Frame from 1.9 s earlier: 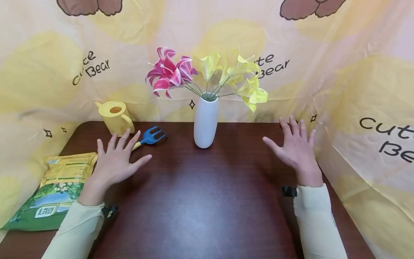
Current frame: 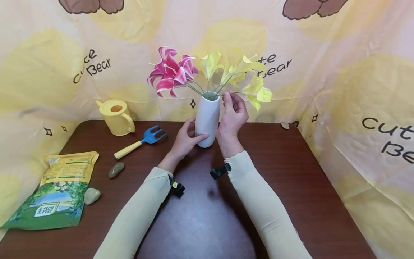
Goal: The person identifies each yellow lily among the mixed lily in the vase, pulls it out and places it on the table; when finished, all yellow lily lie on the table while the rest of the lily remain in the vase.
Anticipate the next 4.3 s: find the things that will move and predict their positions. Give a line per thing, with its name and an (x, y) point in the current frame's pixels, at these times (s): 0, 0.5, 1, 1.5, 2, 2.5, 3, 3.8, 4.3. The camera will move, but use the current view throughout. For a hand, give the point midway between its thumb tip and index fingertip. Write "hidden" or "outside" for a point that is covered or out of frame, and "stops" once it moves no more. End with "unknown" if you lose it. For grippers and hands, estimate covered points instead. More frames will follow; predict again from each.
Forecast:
yellow lily: (246, 92) (252, 87) (248, 86) (253, 84) (263, 84) (268, 82) (271, 84) (253, 120) (242, 132)
right hand: (231, 92) (236, 89) (232, 89) (237, 88) (246, 86) (251, 86) (258, 93) (255, 127) (246, 139)

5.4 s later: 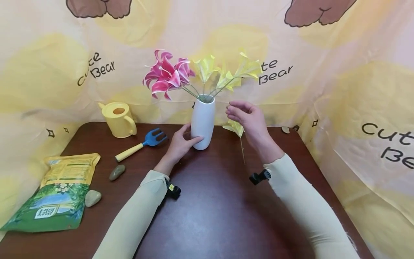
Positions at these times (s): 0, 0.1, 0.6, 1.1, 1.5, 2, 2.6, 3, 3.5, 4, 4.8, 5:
yellow lily: (233, 79) (233, 79) (233, 79) (232, 79) (239, 75) (292, 50) (277, 89) (267, 124) (259, 137) (254, 139) (245, 138) (245, 138)
right hand: (232, 106) (229, 99) (222, 92) (221, 91) (227, 85) (267, 63) (276, 101) (270, 130) (265, 144) (260, 146) (255, 125) (237, 106)

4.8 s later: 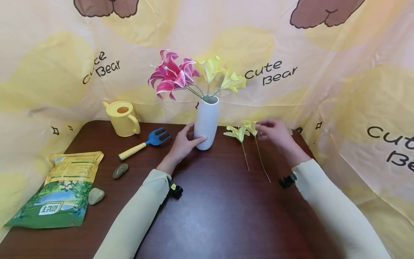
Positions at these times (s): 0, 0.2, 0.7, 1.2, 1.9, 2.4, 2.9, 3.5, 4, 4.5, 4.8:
yellow lily: (223, 86) (223, 86) (223, 86) (226, 84) (262, 68) (285, 92) (290, 122) (278, 139) (268, 139) stops
right hand: (259, 126) (240, 106) (221, 92) (222, 88) (256, 77) (284, 101) (292, 129) (280, 147) (271, 146) (275, 135) (255, 110)

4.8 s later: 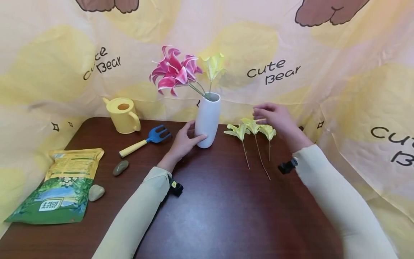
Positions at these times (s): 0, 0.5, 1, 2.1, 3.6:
yellow lily: (212, 78) (212, 78) (213, 79) (250, 55) (298, 129)
right hand: (257, 109) (220, 88) (212, 87) (247, 65) (299, 136)

